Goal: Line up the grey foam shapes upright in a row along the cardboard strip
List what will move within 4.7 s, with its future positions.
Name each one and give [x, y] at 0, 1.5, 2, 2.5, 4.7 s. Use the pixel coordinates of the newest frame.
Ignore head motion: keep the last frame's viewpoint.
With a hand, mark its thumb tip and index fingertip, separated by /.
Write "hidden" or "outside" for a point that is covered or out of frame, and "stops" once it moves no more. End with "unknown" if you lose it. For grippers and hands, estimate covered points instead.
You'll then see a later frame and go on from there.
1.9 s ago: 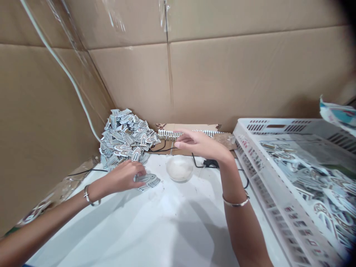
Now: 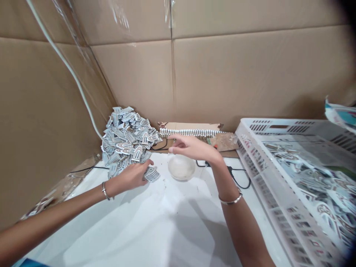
stack of grey foam shapes: [151, 174] [180, 128] [207, 119] [229, 112] [224, 128]
left hand: [144, 179]/[152, 166] [175, 139]/[177, 123] [204, 113]/[200, 110] [231, 133]/[230, 128] [221, 136]/[219, 136]
right hand: [170, 150]/[165, 141] [174, 126]/[177, 130] unknown

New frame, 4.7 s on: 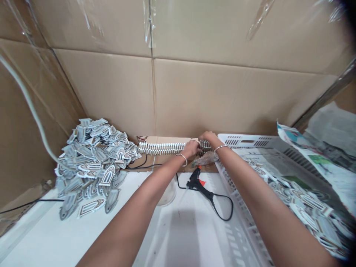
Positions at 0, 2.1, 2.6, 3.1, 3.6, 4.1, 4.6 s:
grey foam shape: hidden hidden hidden hidden [107, 175] [128, 203] [127, 213]
left hand: [202, 151]/[200, 151] [202, 150]/[202, 149] [194, 146]/[196, 143] [120, 161]/[121, 163] [110, 178]/[105, 175] [127, 206]/[123, 206] [115, 200]/[106, 201]

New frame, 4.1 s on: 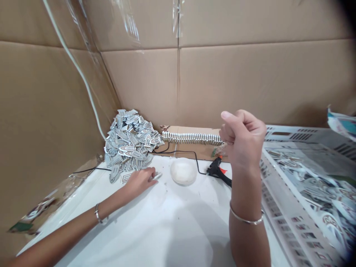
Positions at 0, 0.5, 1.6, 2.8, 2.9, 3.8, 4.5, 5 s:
grey foam shape: hidden [144, 172] [153, 173] [156, 180] stops
grey foam shape: [127, 178] hidden hidden hidden hidden [125, 182] [137, 189] [152, 179]
left hand: [155, 180]/[152, 179] [146, 174]/[139, 174] [151, 171]/[157, 169] [153, 185]/[151, 182] [154, 185]/[151, 182] [127, 178]/[128, 177] [139, 183]/[137, 183] [154, 181]/[153, 175]
right hand: [223, 111]/[244, 136] [218, 114]/[237, 133] [215, 115]/[233, 132] [211, 117]/[228, 133] [210, 117]/[227, 133] [213, 117]/[230, 132] [207, 118]/[225, 133] [207, 119]/[224, 133]

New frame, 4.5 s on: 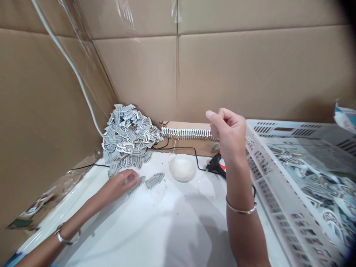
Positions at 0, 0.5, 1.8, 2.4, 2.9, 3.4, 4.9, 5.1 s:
grey foam shape: [136, 185] [151, 175] [156, 177] [156, 177] hidden hidden hidden hidden
grey foam shape: hidden hidden hidden [139, 156] [153, 174] stops
left hand: [138, 180]/[136, 179] [153, 178]/[152, 171] [155, 176]/[152, 167] [139, 155]/[142, 152] [155, 177]/[155, 171] [157, 179]/[157, 174] [145, 168]/[143, 165] [148, 165]/[144, 159]
right hand: [208, 113]/[227, 129] [208, 114]/[227, 129] [225, 108]/[244, 128] [217, 111]/[236, 129] [215, 111]/[235, 128] [218, 112]/[237, 128] [216, 112]/[236, 129] [214, 113]/[233, 128]

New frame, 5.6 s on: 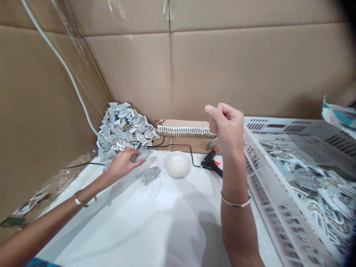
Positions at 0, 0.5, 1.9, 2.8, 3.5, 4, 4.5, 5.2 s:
grey foam shape: [142, 156] [149, 172] [149, 173] [149, 173] hidden hidden hidden hidden
grey foam shape: hidden hidden [128, 168] [142, 165] [149, 171] stops
grey foam shape: hidden hidden hidden hidden hidden hidden [121, 144] [123, 164]
left hand: [146, 159]/[140, 158] [150, 175]/[143, 173] [133, 161]/[135, 169] [142, 170]/[138, 166] [149, 174]/[146, 172] [146, 167]/[141, 162] [130, 146]/[121, 141] [122, 168]/[122, 167]

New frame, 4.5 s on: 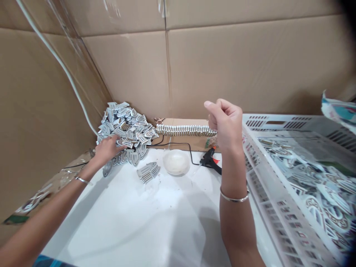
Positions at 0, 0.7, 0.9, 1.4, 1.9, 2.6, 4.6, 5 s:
grey foam shape: [120, 143] [122, 163] [127, 178] [125, 166] [145, 167] [146, 168] [146, 168] hidden
grey foam shape: hidden hidden hidden hidden hidden [121, 146] [128, 167] [144, 162]
left hand: [128, 144]/[120, 140] [121, 167]/[121, 165] [125, 182]/[124, 178] [128, 170]/[124, 166] [146, 171]/[142, 167] [125, 148]/[122, 148] [130, 169]/[130, 165] [146, 166]/[147, 158]

